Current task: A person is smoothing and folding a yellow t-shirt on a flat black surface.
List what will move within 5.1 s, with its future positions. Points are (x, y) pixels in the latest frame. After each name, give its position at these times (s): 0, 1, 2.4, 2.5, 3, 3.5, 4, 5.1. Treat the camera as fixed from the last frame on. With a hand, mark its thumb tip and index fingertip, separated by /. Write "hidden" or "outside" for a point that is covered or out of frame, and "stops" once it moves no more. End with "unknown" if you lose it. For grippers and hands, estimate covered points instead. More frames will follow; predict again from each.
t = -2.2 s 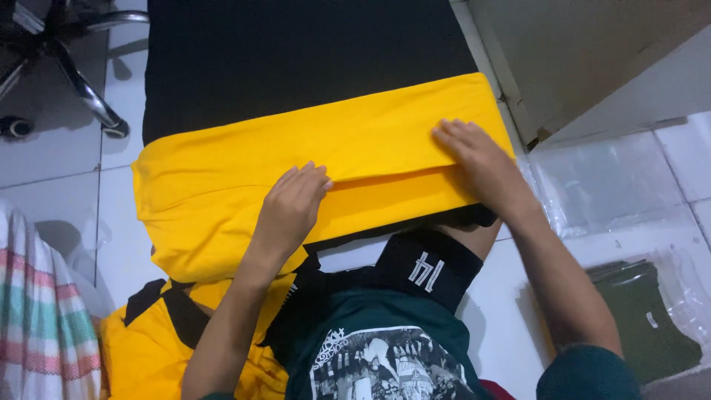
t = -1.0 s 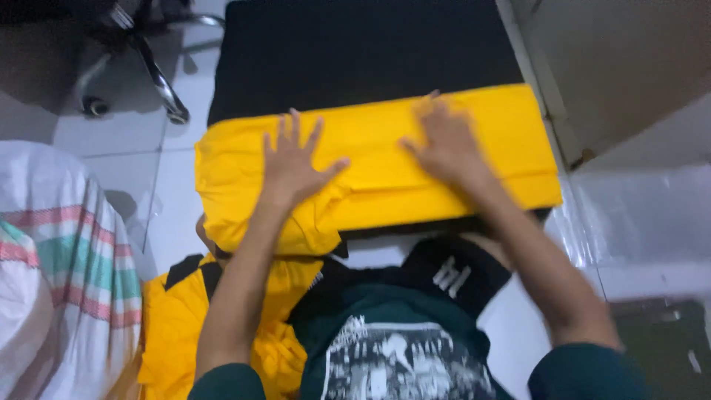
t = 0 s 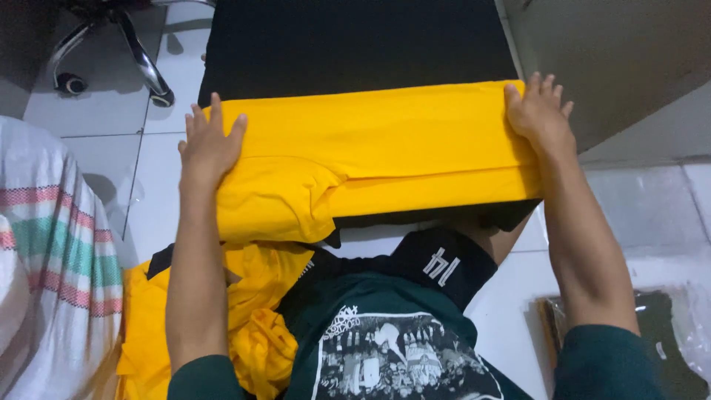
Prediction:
yellow t-shirt: (367, 152) (359, 153) (376, 154) (379, 153) (394, 146) (385, 151) (376, 149) (372, 156)
left hand: (243, 116)/(215, 97) (133, 103)/(155, 103) (186, 108)/(168, 98) (194, 114)/(158, 96) (202, 119)/(200, 105) (221, 185)/(192, 145) (227, 224)/(200, 221) (188, 216)/(188, 216)
right hand: (510, 86)/(534, 75) (229, 159)/(240, 124) (248, 165)/(249, 128) (247, 163)/(250, 132) (313, 139)/(330, 100) (412, 130)/(426, 105) (345, 202)/(350, 195) (282, 222)/(270, 206)

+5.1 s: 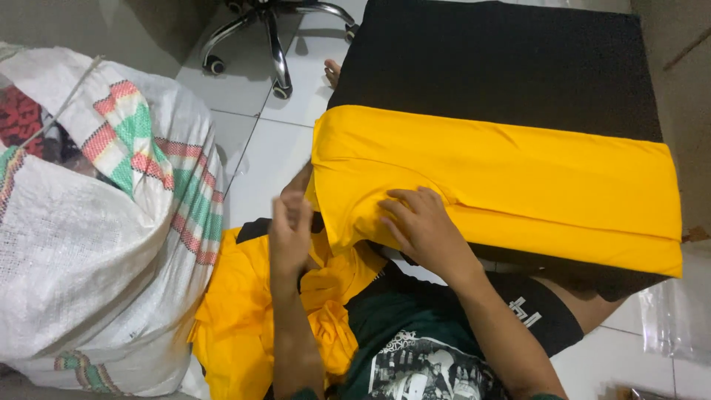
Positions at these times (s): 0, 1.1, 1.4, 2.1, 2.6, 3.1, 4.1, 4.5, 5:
left hand: (307, 199)/(301, 199) (325, 151)/(312, 147) (321, 153)/(310, 150) (312, 161)/(307, 159) (315, 151)/(306, 147) (314, 154)/(301, 148) (366, 194)/(352, 164) (366, 199)/(332, 164) (363, 206)/(352, 173)
right hand: (385, 226)/(378, 209) (328, 218)/(332, 179) (363, 211)/(356, 187) (389, 237)/(383, 228) (348, 213)/(350, 190) (332, 202)/(325, 173) (371, 236)/(388, 188) (413, 239)/(435, 196) (416, 241)/(432, 198)

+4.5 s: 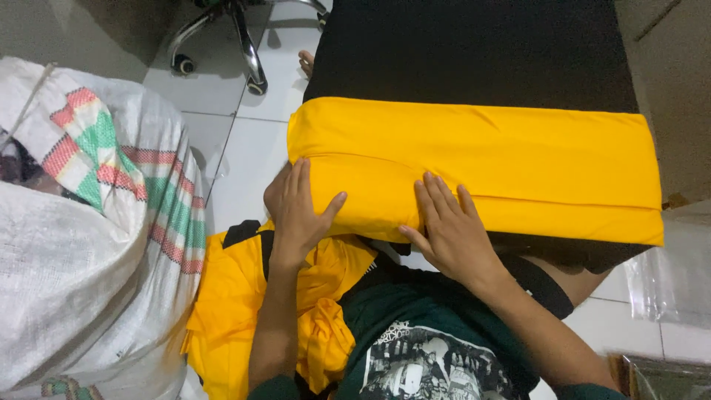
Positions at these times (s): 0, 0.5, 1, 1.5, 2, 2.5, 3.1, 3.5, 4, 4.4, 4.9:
left hand: (347, 194)/(309, 160) (344, 201)/(330, 168) (319, 218)/(346, 203) (298, 185)/(300, 171) (310, 169)/(301, 156) (336, 148)/(334, 126) (353, 162)/(336, 133) (431, 192)/(438, 172) (438, 188)/(423, 184) (471, 160)/(458, 127) (476, 147)/(465, 118)
right hand: (397, 230)/(416, 185) (400, 232)/(414, 187) (420, 236)/(407, 197) (421, 191)/(424, 171) (413, 173)/(409, 155) (377, 170)/(362, 144) (521, 161)/(541, 135) (569, 159)/(590, 140) (566, 169)/(569, 145) (511, 120)/(518, 100) (506, 110)/(518, 107)

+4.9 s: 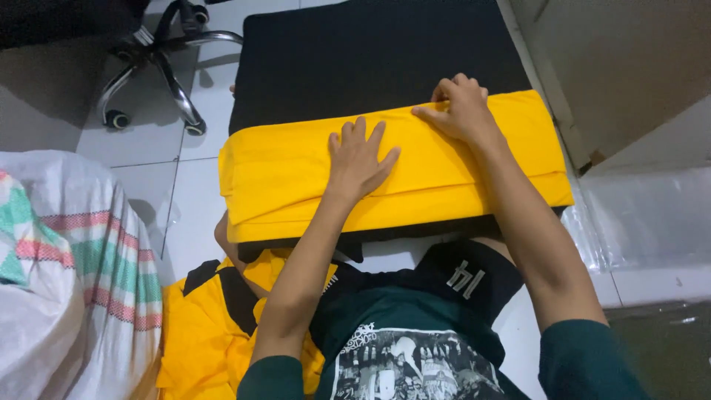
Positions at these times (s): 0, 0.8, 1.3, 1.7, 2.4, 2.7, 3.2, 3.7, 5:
yellow t-shirt: (394, 169) (386, 170) (389, 169) (389, 173) (387, 170) (387, 170) (381, 171) (377, 170) (391, 165)
left hand: (399, 147)/(385, 123) (402, 142)/(390, 113) (405, 142)/(389, 112) (403, 143)/(390, 114) (404, 143)/(391, 115) (404, 141)/(388, 112) (476, 173)/(475, 139) (592, 196)/(591, 166) (534, 159)/(521, 119)
right hand: (418, 109)/(430, 104) (474, 95)/(481, 97) (500, 74)/(512, 76) (466, 131)/(492, 108) (553, 91)/(549, 96) (551, 91)/(550, 100) (550, 101)/(535, 128) (547, 119)/(528, 126) (592, 127)/(588, 112)

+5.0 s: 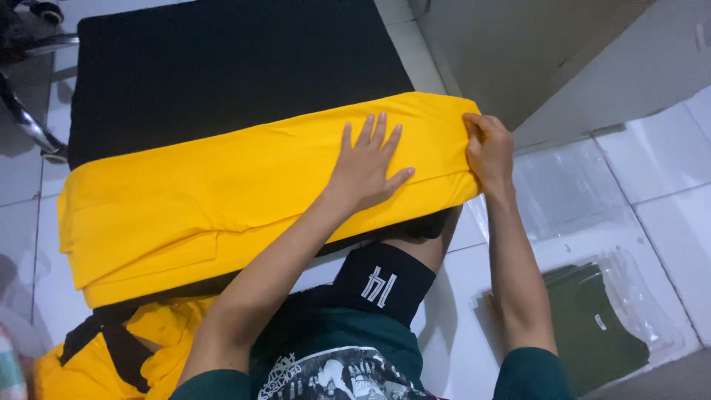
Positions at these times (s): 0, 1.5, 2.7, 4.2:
yellow t-shirt: (278, 189) (221, 203) (226, 199) (228, 198)
left hand: (415, 170)/(401, 128) (255, 146)/(250, 123) (226, 121)/(226, 116) (245, 142)/(230, 123)
right hand: (466, 130)/(461, 116) (252, 209)/(250, 172) (277, 254)/(268, 241) (353, 157)/(344, 130)

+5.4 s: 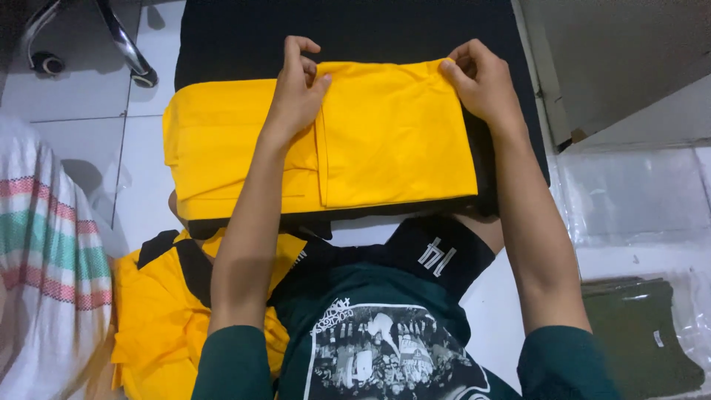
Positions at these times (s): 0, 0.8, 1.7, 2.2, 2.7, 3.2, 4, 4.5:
left hand: (329, 78)/(318, 50) (357, 111)/(351, 98) (360, 106)/(348, 70) (358, 218)/(367, 174) (346, 210)/(356, 186) (347, 120)/(316, 92) (328, 127)/(327, 110) (375, 119)/(351, 79)
right hand: (442, 67)/(447, 62) (443, 68)/(446, 63) (445, 65)/(449, 64) (445, 161)/(464, 139) (456, 177)/(462, 157) (445, 151)/(457, 137) (452, 143)/(456, 132) (392, 102)/(401, 68)

